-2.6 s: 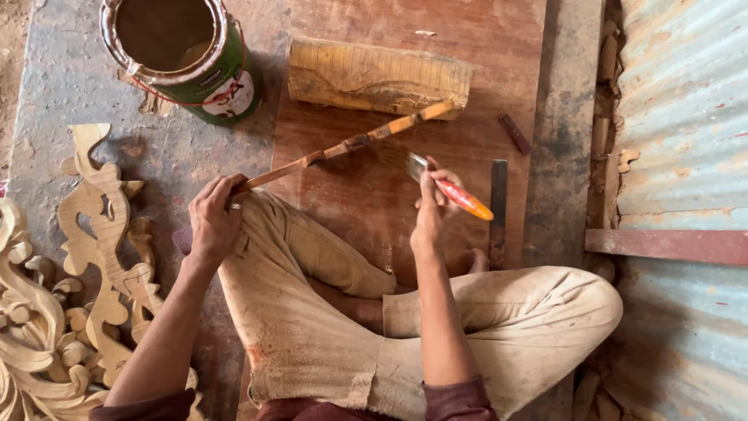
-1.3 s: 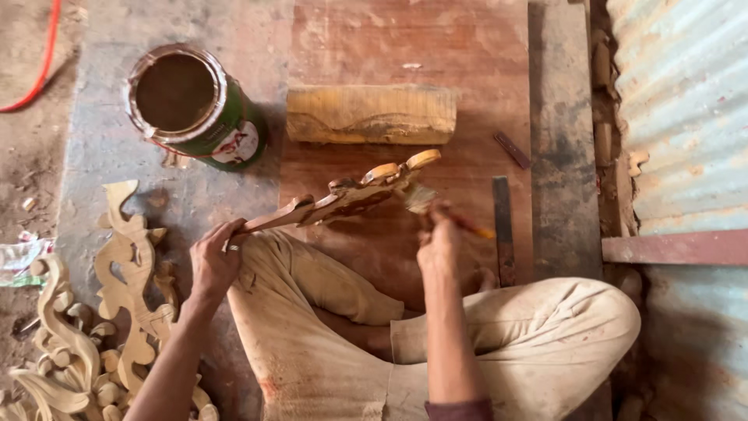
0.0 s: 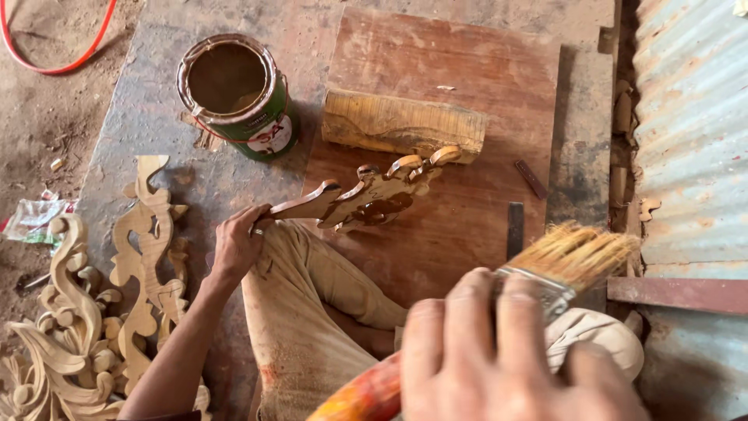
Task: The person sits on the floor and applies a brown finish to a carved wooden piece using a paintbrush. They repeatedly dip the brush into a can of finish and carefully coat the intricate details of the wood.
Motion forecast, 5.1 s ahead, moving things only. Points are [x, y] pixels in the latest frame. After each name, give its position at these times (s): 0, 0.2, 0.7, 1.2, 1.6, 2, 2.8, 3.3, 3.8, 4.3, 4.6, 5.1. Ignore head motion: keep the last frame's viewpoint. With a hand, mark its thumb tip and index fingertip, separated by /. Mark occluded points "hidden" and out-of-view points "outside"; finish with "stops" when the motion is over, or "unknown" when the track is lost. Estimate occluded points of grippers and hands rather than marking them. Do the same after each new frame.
paintbrush with red-orange handle: [473, 330] [426, 338] [456, 241] [408, 234] [413, 242] [408, 244] [444, 225] [444, 214] [474, 231] [464, 230] [459, 241] [544, 302]
brown-stained carved wooden piece: [360, 196] [361, 194] [367, 189] [364, 184] [367, 185] [372, 183] [372, 185] [370, 185] [369, 193] [363, 184] [369, 181] [391, 213]
left hand: [264, 224]/[270, 204] [257, 225]/[266, 201] [268, 213]/[273, 195] [269, 214]/[273, 196] [268, 215]/[273, 196] [273, 213]/[277, 195] [272, 213]/[277, 197] [268, 224]/[277, 200] [266, 228]/[274, 200] [275, 214]/[275, 198] [272, 212]/[272, 198] [304, 211]/[315, 197]
right hand: [463, 311]/[489, 320] [415, 302]/[447, 304] [441, 231]/[447, 228] [397, 229]/[402, 228] [405, 238]/[411, 236] [397, 237]/[401, 236] [434, 220]/[438, 216] [430, 208]/[434, 204] [460, 218]/[464, 215] [449, 225]/[454, 223] [444, 235]/[447, 235] [525, 291]/[543, 292]

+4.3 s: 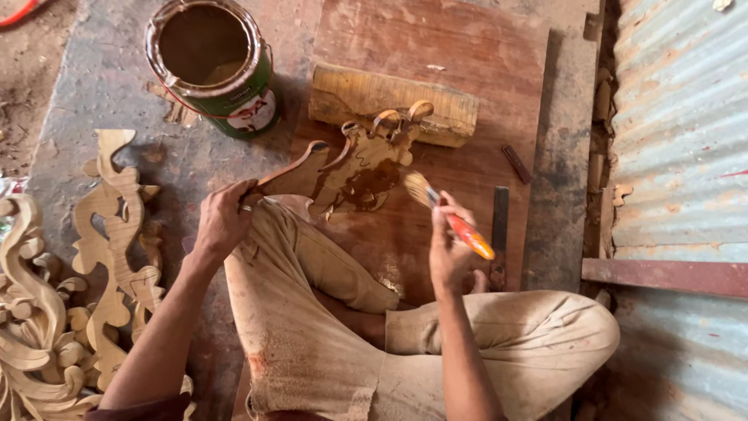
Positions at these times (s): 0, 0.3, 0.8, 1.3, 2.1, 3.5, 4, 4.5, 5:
paintbrush with red-orange handle: [450, 216] [443, 228] [530, 288] [458, 258] [401, 220] [418, 249] [423, 271] [372, 245] [455, 239]
brown-stained carved wooden piece: [348, 167] [354, 164] [378, 198] [367, 231] [353, 231] [359, 221] [369, 221] [372, 220] [377, 221]
left hand: [256, 196]/[255, 179] [252, 194]/[252, 180] [288, 194]/[301, 179] [290, 214]/[304, 210] [268, 232]/[287, 219] [282, 213]/[302, 197] [289, 212]/[307, 196] [290, 216]/[305, 206] [295, 215]/[310, 201]
right hand: [436, 212]/[440, 210] [429, 221]/[432, 221] [513, 277]/[529, 278] [439, 252]/[439, 249] [402, 222]/[404, 222] [401, 251]/[403, 251] [415, 269]/[420, 270] [364, 243]/[366, 237] [435, 238]/[439, 237]

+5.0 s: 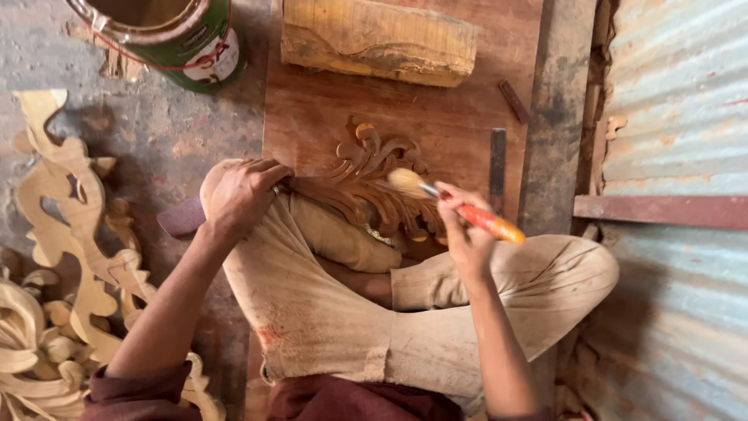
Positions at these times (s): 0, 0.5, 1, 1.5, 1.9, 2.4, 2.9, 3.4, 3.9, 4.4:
paintbrush with red-orange handle: [456, 205] [475, 208] [490, 179] [483, 206] [455, 181] [460, 178] [452, 165] [447, 168] [459, 168] [451, 145]
brown-stained carved wooden piece: [367, 187] [384, 189] [383, 187] [385, 186] [378, 182] [382, 179] [375, 175] [375, 182] [377, 180] [375, 174]
right hand: [434, 204]/[438, 203] [460, 201]/[460, 196] [474, 176]/[475, 175] [479, 204]/[481, 202] [441, 179]/[442, 178] [446, 176]/[449, 175] [437, 168]/[442, 167] [437, 164]/[441, 161] [447, 161]/[451, 163] [442, 146]/[445, 148]

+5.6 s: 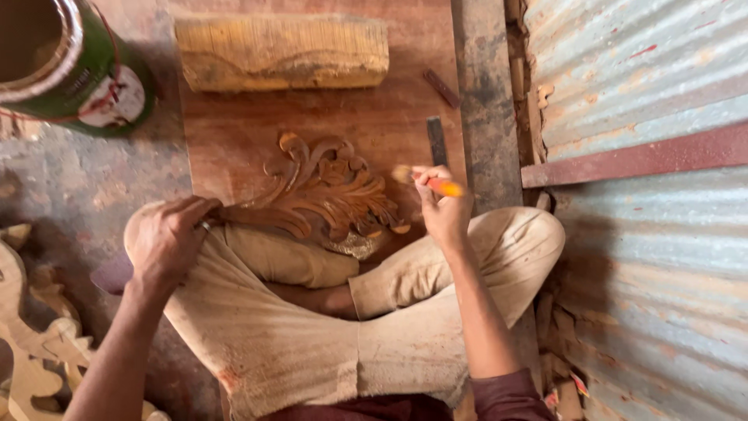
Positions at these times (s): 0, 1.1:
paintbrush with red-orange handle: [428, 181] [408, 209]
brown-stained carved wooden piece: [318, 199] [301, 174]
left hand: [210, 222]/[216, 199] [184, 178]/[202, 166]
right hand: [412, 181]/[414, 183] [409, 206]/[411, 204]

